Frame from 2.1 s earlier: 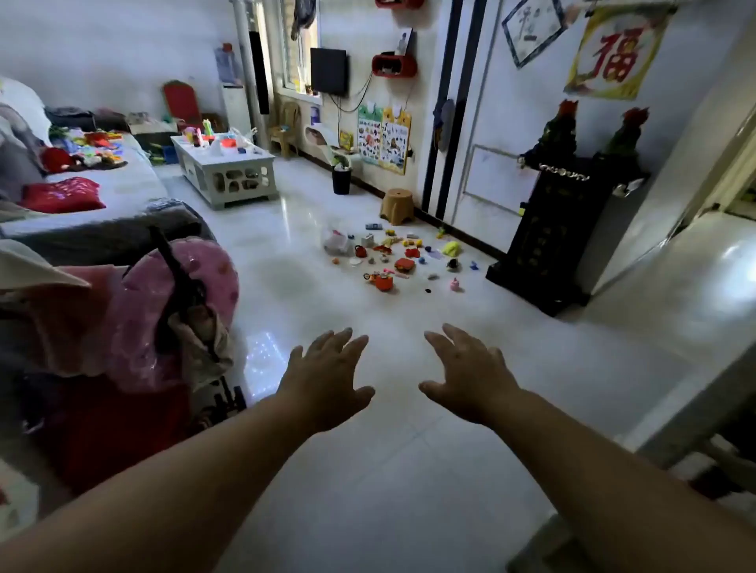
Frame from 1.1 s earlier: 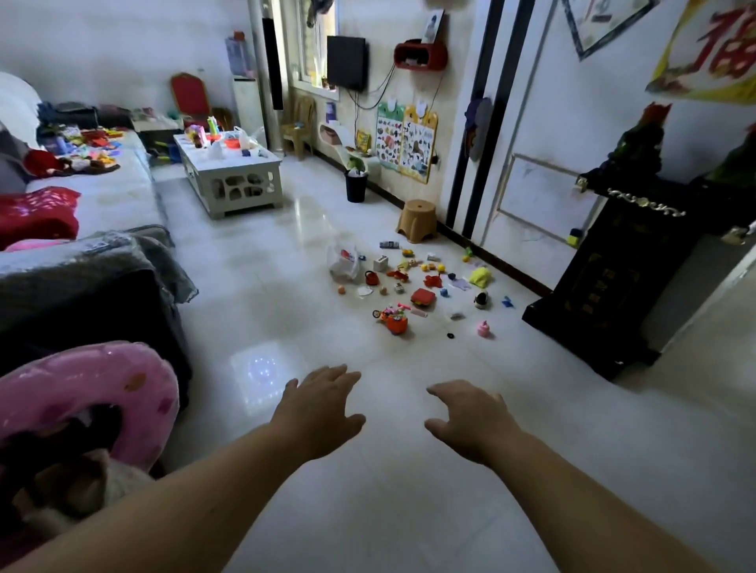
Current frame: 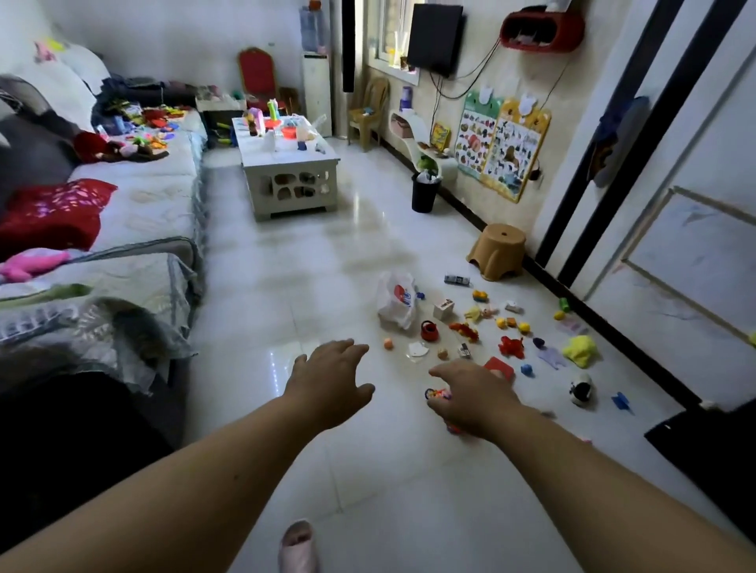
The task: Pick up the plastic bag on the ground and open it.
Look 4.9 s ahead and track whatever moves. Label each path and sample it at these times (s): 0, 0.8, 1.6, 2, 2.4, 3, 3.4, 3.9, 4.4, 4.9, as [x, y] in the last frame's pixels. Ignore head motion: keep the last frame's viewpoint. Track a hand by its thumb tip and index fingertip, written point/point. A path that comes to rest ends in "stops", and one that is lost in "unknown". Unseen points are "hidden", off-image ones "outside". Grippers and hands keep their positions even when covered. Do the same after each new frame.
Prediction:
white plastic bag with cartoon face: [397, 300] [397, 300] [397, 300] [397, 300] [397, 300] [397, 300] [397, 300] [396, 298] [402, 295] [427, 267]
left hand: [372, 381]/[365, 338] [346, 226]/[348, 211] [366, 167]/[372, 161] [379, 172]/[389, 169] [410, 173]/[420, 170] [425, 208]/[439, 211] [416, 248]/[428, 250] [407, 280]/[420, 284] [411, 279]/[410, 282] [438, 254]/[435, 259]
right hand: [427, 395]/[428, 362] [377, 236]/[381, 230] [382, 177]/[389, 179] [394, 182]/[403, 185] [419, 185]/[432, 185] [435, 213]/[448, 216] [423, 258]/[433, 261] [404, 298]/[415, 301] [418, 294]/[415, 290] [445, 250]/[447, 250]

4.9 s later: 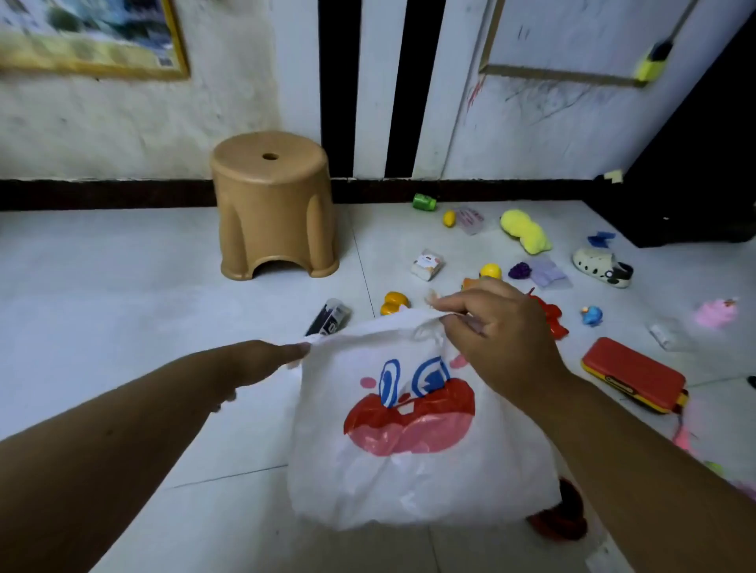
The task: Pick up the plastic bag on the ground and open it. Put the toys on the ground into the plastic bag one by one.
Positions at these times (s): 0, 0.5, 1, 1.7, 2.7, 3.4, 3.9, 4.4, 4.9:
white plastic bag with cartoon face: [416, 425] [366, 348] [381, 353] [345, 349] [250, 348] [315, 365] [301, 370] [318, 372] [343, 366]
pink and white toy house: [455, 416] [455, 416] [455, 416] [455, 416] [455, 416] [455, 416] [455, 416] [445, 407] [467, 383]
left hand: [311, 343]/[276, 361] [307, 331]/[278, 304] [308, 351]/[287, 279] [271, 332]/[267, 310] [184, 296]/[199, 333] [225, 351]/[251, 314] [233, 394]/[255, 324] [261, 394]/[261, 319] [287, 389]/[291, 318]
right hand: [450, 304]/[435, 296] [374, 363]/[384, 374] [446, 366]/[496, 321] [412, 315]/[403, 306] [271, 394]/[280, 376] [305, 430]/[291, 436] [339, 311]/[332, 265] [420, 432]/[459, 395] [455, 396]/[474, 373]

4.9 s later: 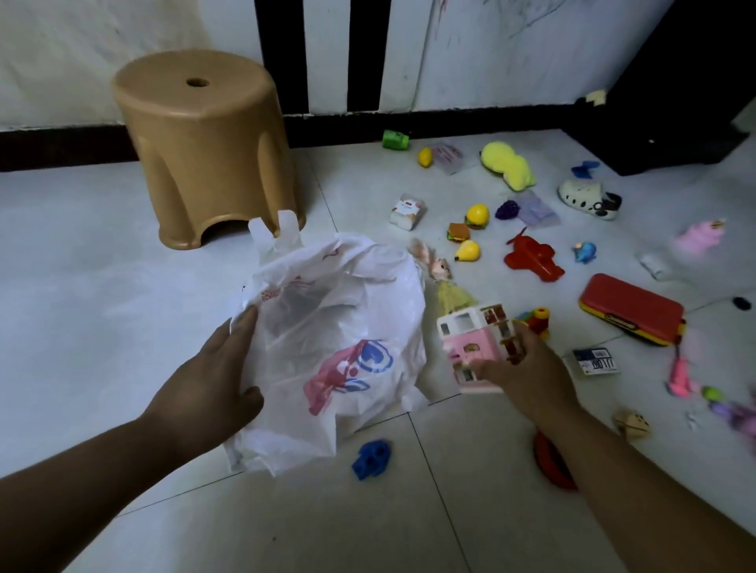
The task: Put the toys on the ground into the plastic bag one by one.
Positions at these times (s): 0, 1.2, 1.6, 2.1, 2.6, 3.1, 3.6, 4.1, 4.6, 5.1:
white plastic bag with cartoon face: [331, 348] [317, 363] [332, 370] [331, 372] [334, 364] [356, 359] [343, 356] [322, 362] [313, 358] [274, 320]
pink and white toy house: [478, 346] [277, 369] stops
small dark blue toy: [371, 458] [371, 458] [398, 477] [369, 361] [304, 347] stops
red toy teapot: [552, 461] [552, 461] [552, 461] [552, 461] [552, 461] [542, 451] [490, 405] [323, 352] [265, 257] [265, 257]
left hand: [262, 384]/[254, 294] [242, 377]/[237, 290] [260, 396]/[260, 306] [271, 408]/[271, 312] [272, 402]/[271, 310] [304, 415]/[304, 323] [303, 402]/[293, 313] [254, 386]/[246, 298] [235, 377]/[225, 293] [197, 316]/[183, 234]
right hand: [468, 364]/[486, 333] [386, 477]/[365, 432] [393, 490]/[397, 456] [360, 359]/[367, 343] [531, 424]/[555, 387] [519, 457]/[546, 418] [487, 428]/[496, 424] [331, 369]/[340, 336] [384, 310]/[402, 299] [337, 244]/[342, 252]

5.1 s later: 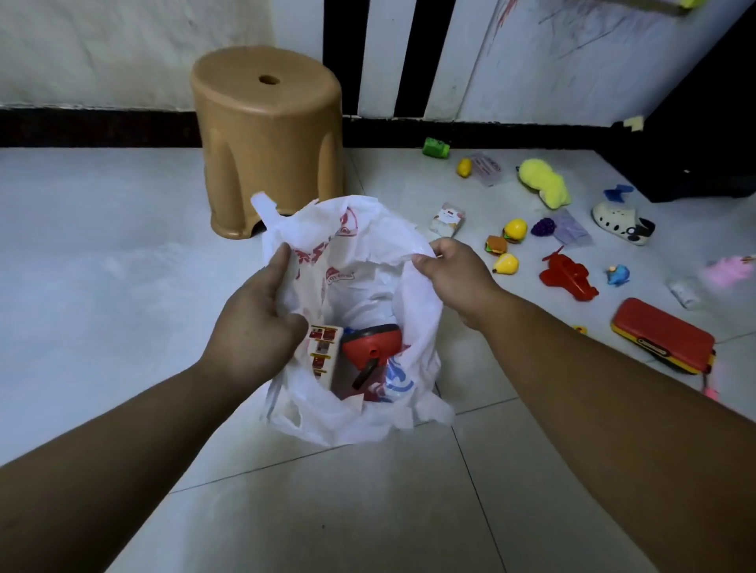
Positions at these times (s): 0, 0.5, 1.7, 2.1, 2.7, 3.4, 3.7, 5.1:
white plastic bag with cartoon face: [354, 319] [287, 218] [342, 245] [327, 251] [307, 256] [232, 274] [247, 271] [244, 273]
orange gourd toy with blue band: [426, 260] [426, 260] [424, 261] [387, 180] [247, 248] stops
clear tube with black label: hidden hidden hidden hidden hidden [343, 283] [335, 290] [213, 311]
left hand: [294, 310]/[286, 232] [230, 235]/[204, 139] [293, 256]/[269, 195] [279, 255]/[249, 199] [229, 256]/[231, 212] [164, 295]/[136, 243] [157, 312]/[131, 257] [151, 325]/[128, 262]
right hand: [413, 251]/[415, 259] [353, 131]/[360, 139] [411, 294]/[404, 267] [353, 236]/[341, 188] [350, 209]/[349, 196] [247, 192]/[236, 186] [336, 274]/[324, 239] [258, 247]/[254, 231]

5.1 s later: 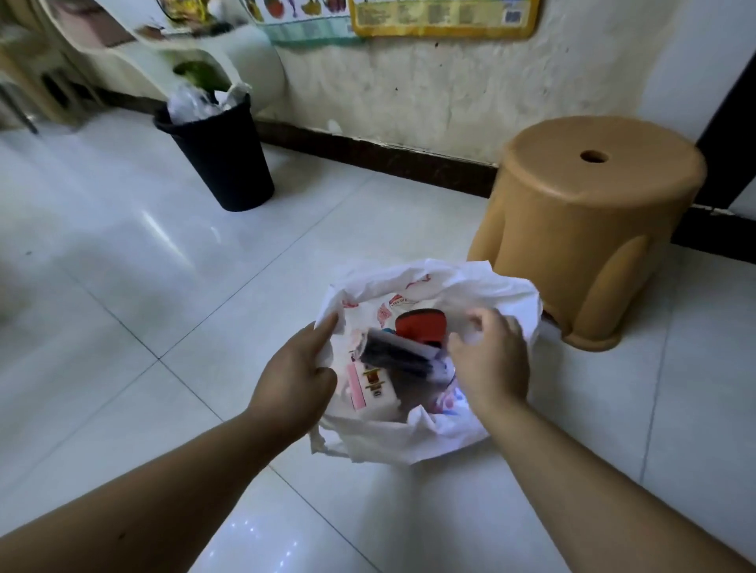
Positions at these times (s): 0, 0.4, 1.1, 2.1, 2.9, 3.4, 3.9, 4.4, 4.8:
white plastic bag with cartoon face: [419, 360] [423, 368] outside outside outside outside outside outside outside
clear tube with black label: [404, 356] outside stops
left hand: [320, 364]/[340, 303] [332, 349]/[352, 301] [615, 326]/[662, 283] outside outside outside outside outside outside
right hand: [457, 335]/[466, 315] [490, 329]/[492, 333] outside outside outside outside outside outside outside

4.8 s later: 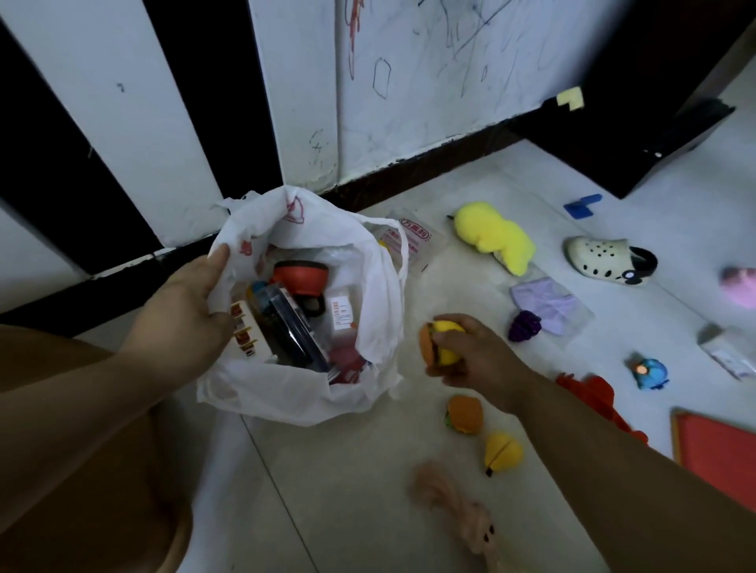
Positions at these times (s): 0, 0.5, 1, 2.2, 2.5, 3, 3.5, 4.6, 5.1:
white plastic bag with cartoon face: [305, 305] [305, 307] [304, 312] [296, 312] [301, 312] [301, 314] [298, 318] [300, 318] [289, 318]
round yellow toy with brown base: [441, 344] [308, 355] [308, 355] [308, 355] [308, 355] [457, 435] [289, 308] [284, 383] hidden
yellow toy pear: [502, 451] [502, 451] [506, 444] [295, 294] [318, 303] stops
toy hamburger: [464, 413] [464, 413] [464, 413] [318, 272] [338, 284] [338, 284] [338, 284] [338, 284] hidden
doll in yellow dress: [471, 522] [471, 522] [471, 522] [471, 522] [471, 522] [471, 522] [471, 522] [402, 346] [255, 321]
left hand: [227, 310]/[221, 234] [227, 312]/[224, 237] [225, 320]/[229, 244] [221, 307]/[203, 235] [224, 309]/[208, 237] [225, 315]/[208, 240] [228, 321]/[214, 242] [226, 321]/[210, 244] [209, 321]/[188, 240]
right hand: [428, 334]/[428, 321] [439, 364]/[438, 347] [483, 455]/[501, 431] [292, 285]/[331, 258] [412, 407]/[414, 355] [436, 422]/[444, 417] [325, 312]/[332, 276] [395, 328]/[415, 302] [297, 280]/[308, 264]

